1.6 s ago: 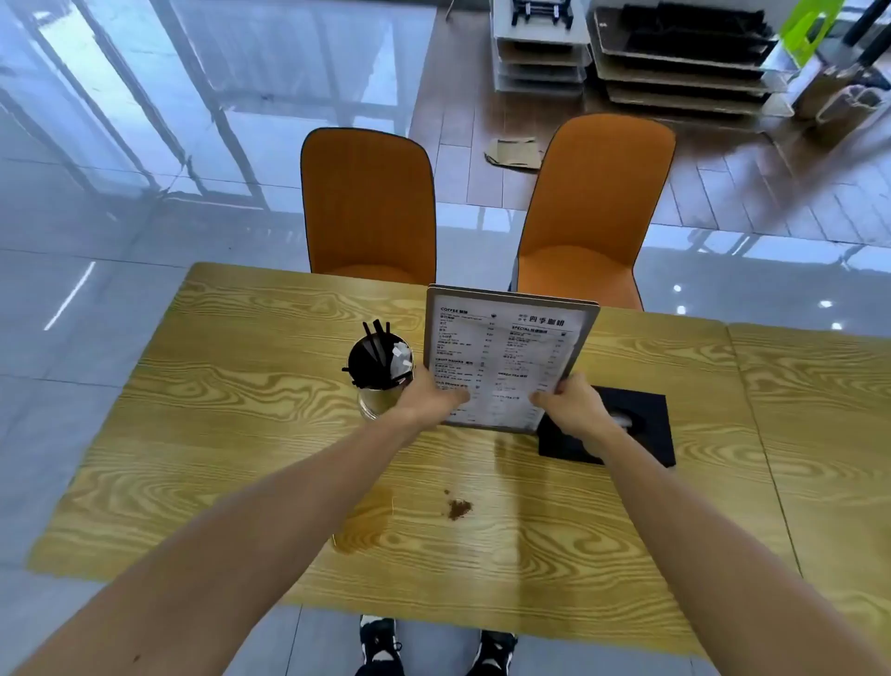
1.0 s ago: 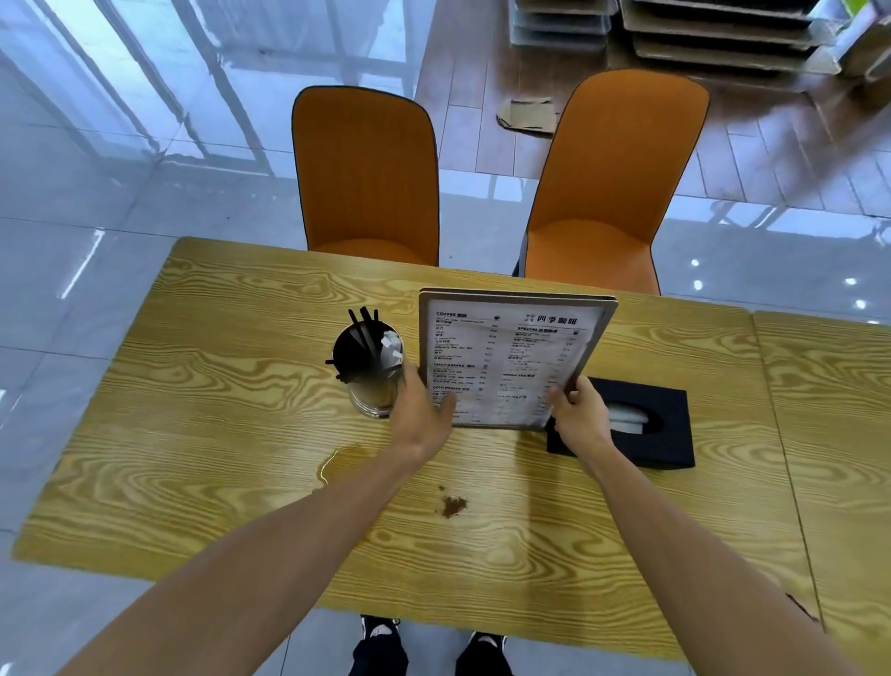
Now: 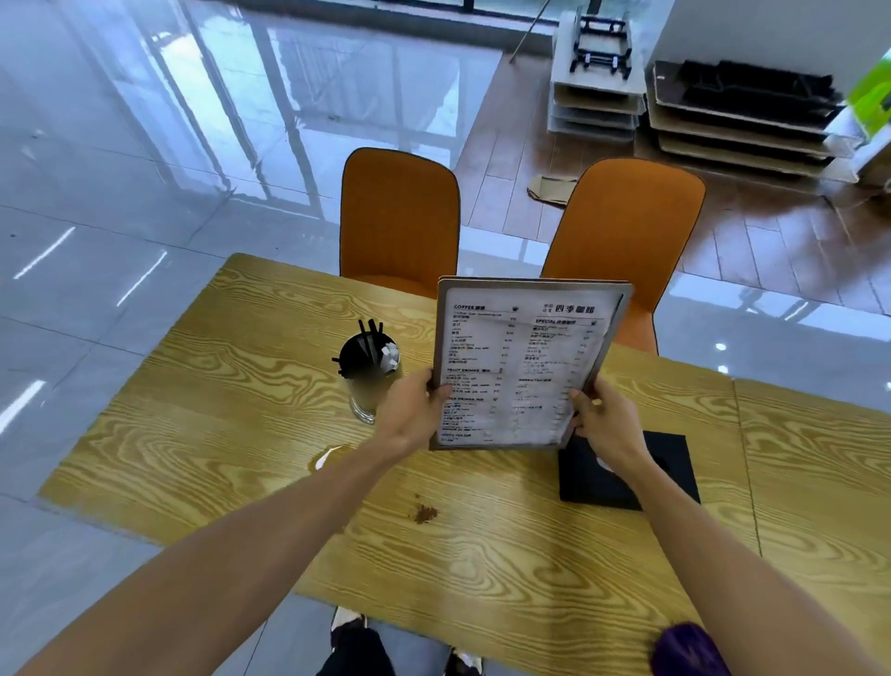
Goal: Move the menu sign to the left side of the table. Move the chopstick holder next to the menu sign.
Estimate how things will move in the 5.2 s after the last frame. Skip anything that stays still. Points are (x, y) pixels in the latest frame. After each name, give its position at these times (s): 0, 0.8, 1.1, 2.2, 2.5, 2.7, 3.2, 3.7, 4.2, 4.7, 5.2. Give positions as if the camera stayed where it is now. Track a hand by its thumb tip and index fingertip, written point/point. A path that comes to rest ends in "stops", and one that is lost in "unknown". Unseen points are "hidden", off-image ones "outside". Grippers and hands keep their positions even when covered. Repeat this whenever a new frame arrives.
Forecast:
framed menu sign: (521, 364) (296, 167) (256, 249) (212, 264) (194, 259) stops
metal chopstick holder: (370, 376) (370, 376) (370, 376) (370, 376) (370, 376) (370, 376) (377, 374) (219, 366) (142, 371) stops
left hand: (448, 382)/(446, 379) (189, 195)/(193, 201) (166, 267)/(172, 265) (151, 289)/(155, 293) (175, 311)/(168, 314) (259, 338)/(249, 328) (350, 386)/(345, 356) (185, 375)/(173, 361) (97, 377)/(87, 371) (255, 374)/(251, 379) (459, 379)/(457, 383)
right hand: (574, 389)/(571, 380) (340, 184)/(342, 187) (294, 251)/(293, 252) (245, 253)/(256, 250) (255, 255)/(266, 240) (313, 261)/(313, 249) (386, 389)/(374, 355) (223, 369)/(225, 349) (132, 366)/(141, 351) (280, 349)/(278, 339) (502, 367)/(500, 356)

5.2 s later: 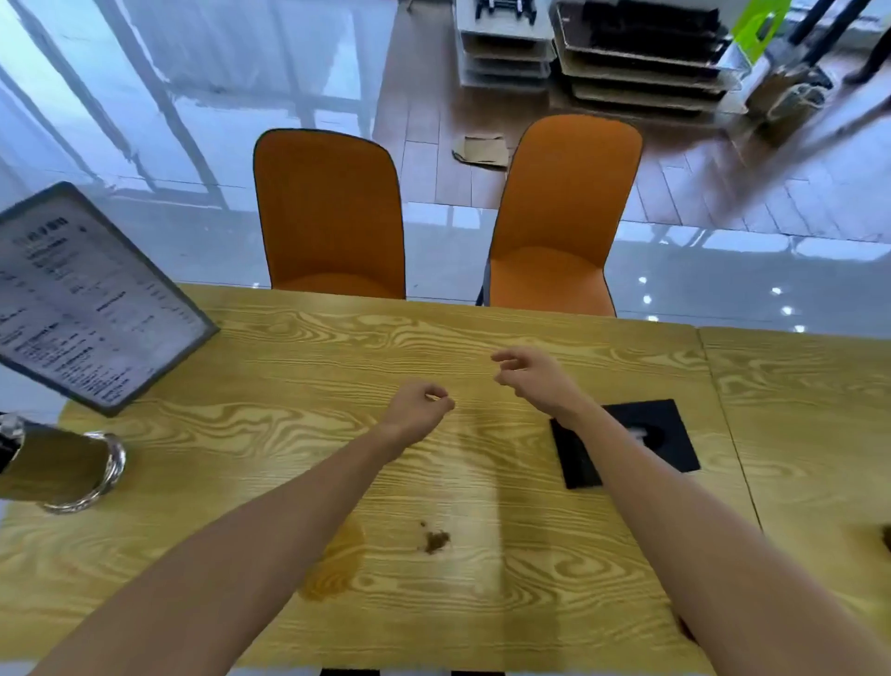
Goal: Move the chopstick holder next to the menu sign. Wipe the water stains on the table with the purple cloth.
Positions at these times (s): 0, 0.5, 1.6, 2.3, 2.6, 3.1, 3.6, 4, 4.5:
purple cloth: (684, 624) (684, 624) (695, 619) (574, 523) (449, 508) (335, 451) (324, 514) (326, 582) (334, 565)
left hand: (453, 397)/(451, 400) (542, 443)/(532, 439) (707, 619)/(677, 566) (598, 580)/(575, 566) (428, 491)/(434, 547) (254, 464)/(243, 482) (203, 479)/(199, 494) (211, 561)/(209, 579) (310, 632)/(305, 594)
right hand: (498, 375)/(491, 361) (603, 424)/(596, 407) (725, 615)/(726, 606) (596, 500)/(598, 505) (484, 468)/(486, 481) (385, 419)/(378, 418) (382, 479)/(377, 480) (379, 550)/(377, 553) (383, 643)/(352, 577)

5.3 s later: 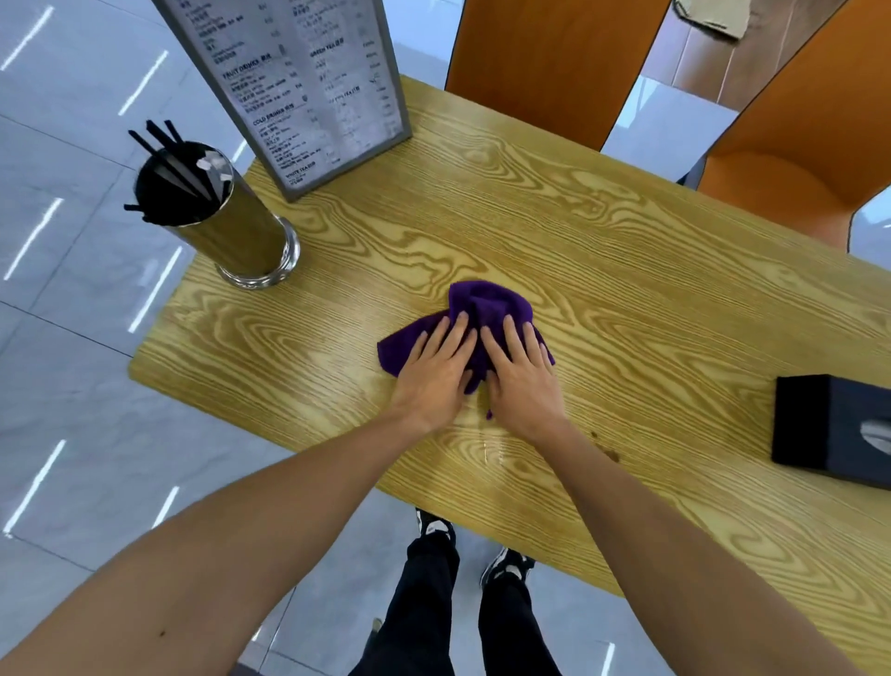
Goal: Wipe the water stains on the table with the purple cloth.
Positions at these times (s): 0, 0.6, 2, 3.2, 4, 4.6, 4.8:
purple cloth: (475, 329) (468, 391) (481, 381) (634, 443) (547, 469) (572, 399) (585, 442)
left hand: (467, 367)/(470, 325) (463, 436)/(471, 410) (479, 409)/(484, 398) (617, 434)/(615, 424) (533, 496)/(531, 483) (560, 405)/(565, 387) (570, 449)/(577, 438)
right hand: (490, 370)/(489, 324) (490, 434)/(479, 395) (515, 415)/(492, 385) (678, 432)/(649, 421) (574, 507)/(567, 485) (603, 423)/(591, 397) (611, 462)/(604, 446)

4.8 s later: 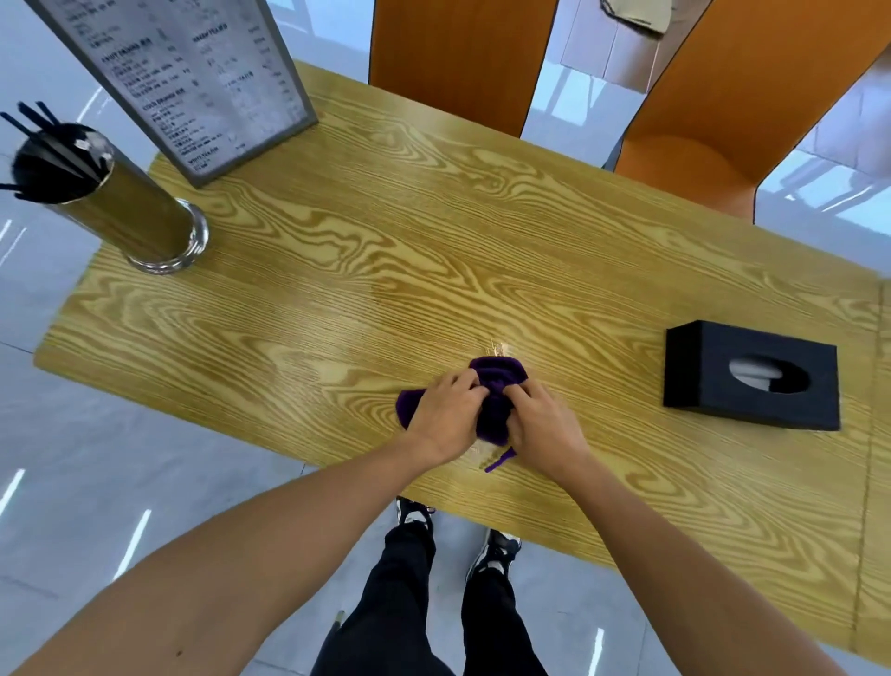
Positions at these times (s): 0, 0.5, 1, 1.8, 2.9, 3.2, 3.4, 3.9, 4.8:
purple cloth: (490, 399) (519, 377) (507, 377) (548, 523) (474, 458) (523, 525) (569, 554) (637, 589) (544, 448)
left hand: (475, 405)/(484, 395) (495, 363)/(502, 367) (492, 384)/(493, 362) (529, 520)/(529, 505) (460, 454)/(457, 458) (514, 511)/(509, 519) (558, 542)/(554, 549) (612, 573)/(589, 569) (522, 444)/(522, 428)
right hand: (514, 414)/(509, 401) (542, 358)/(533, 361) (525, 370)/(517, 344) (567, 508)/(551, 489) (489, 434)/(467, 399) (528, 481)/(491, 458) (576, 514)/(540, 488) (632, 532)/(629, 536) (549, 453)/(538, 419)

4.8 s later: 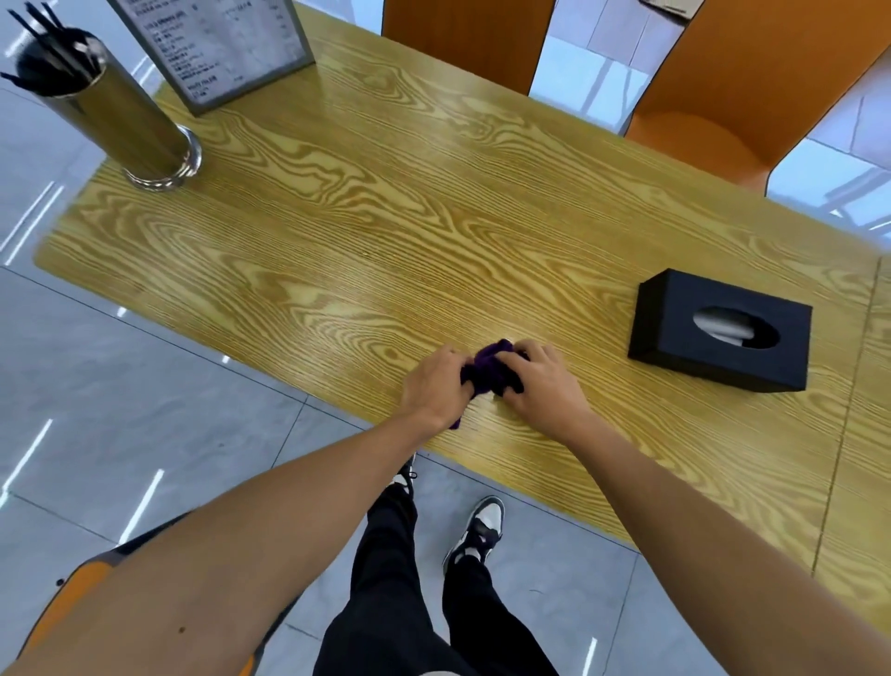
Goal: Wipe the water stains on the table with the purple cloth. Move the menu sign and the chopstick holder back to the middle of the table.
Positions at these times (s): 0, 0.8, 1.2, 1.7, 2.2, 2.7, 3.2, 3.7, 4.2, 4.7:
purple cloth: (490, 372) (598, 516) (546, 412) (522, 377) (637, 519) (716, 516) (662, 491) (638, 484) stops
left hand: (476, 376)/(478, 362) (597, 540)/(594, 536) (538, 418)/(535, 410) (505, 395)/(519, 389) (640, 545)/(642, 517) (703, 504)/(710, 482) (639, 481)/(636, 447) (527, 350)/(511, 317) (289, 133)/(277, 109) outside
right hand: (502, 388)/(496, 356) (625, 542)/(608, 511) (573, 411)/(560, 388) (537, 394)/(530, 357) (670, 538)/(643, 499) (744, 515)/(740, 493) (688, 483)/(695, 440) (556, 351)/(557, 313) (361, 168)/(372, 132) outside

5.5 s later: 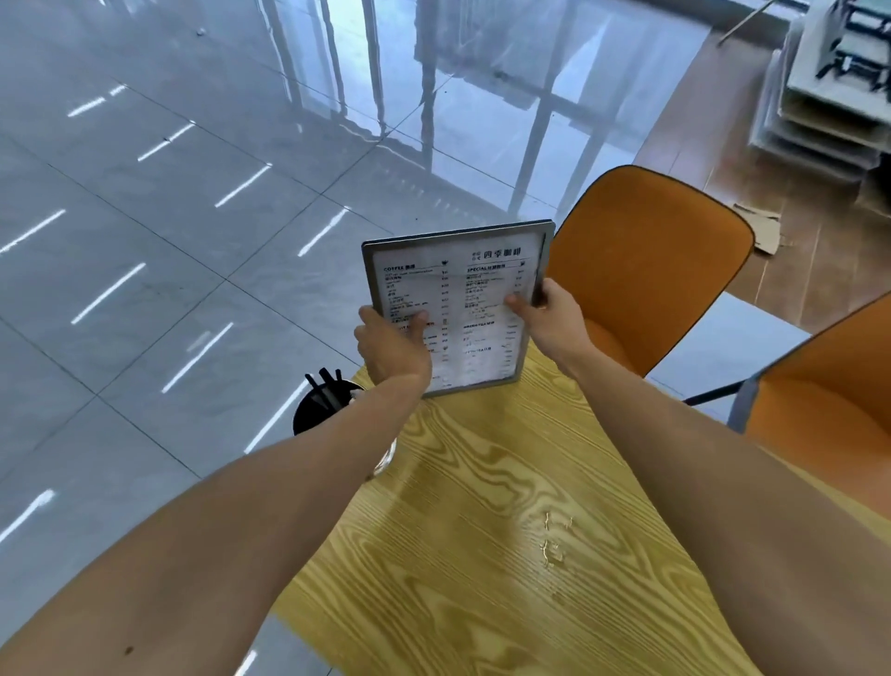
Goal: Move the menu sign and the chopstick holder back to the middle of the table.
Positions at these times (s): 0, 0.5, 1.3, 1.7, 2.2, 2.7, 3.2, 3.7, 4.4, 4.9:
framed menu sign: (461, 308) (624, 409) (842, 617) (874, 641) (877, 644) (864, 630) (883, 639) stops
metal chopstick holder: (338, 418) (338, 418) (338, 418) (338, 418) (338, 418) (338, 418) (338, 418) (338, 418) (506, 496) (624, 556)
left hand: (420, 309)/(386, 316) (602, 397)/(559, 390) (840, 614)/(796, 586) outside/(835, 609) outside/(830, 605) (781, 618)/(762, 614) (472, 537)/(451, 533) (364, 470)/(278, 425) (554, 559)/(487, 490) (689, 650)/(620, 547)
right hand: (510, 294)/(517, 288) (705, 421)/(706, 424) outside outside outside outside (598, 553)/(600, 539) (396, 498)/(408, 415) (537, 546)/(546, 483) (678, 608)/(685, 570)

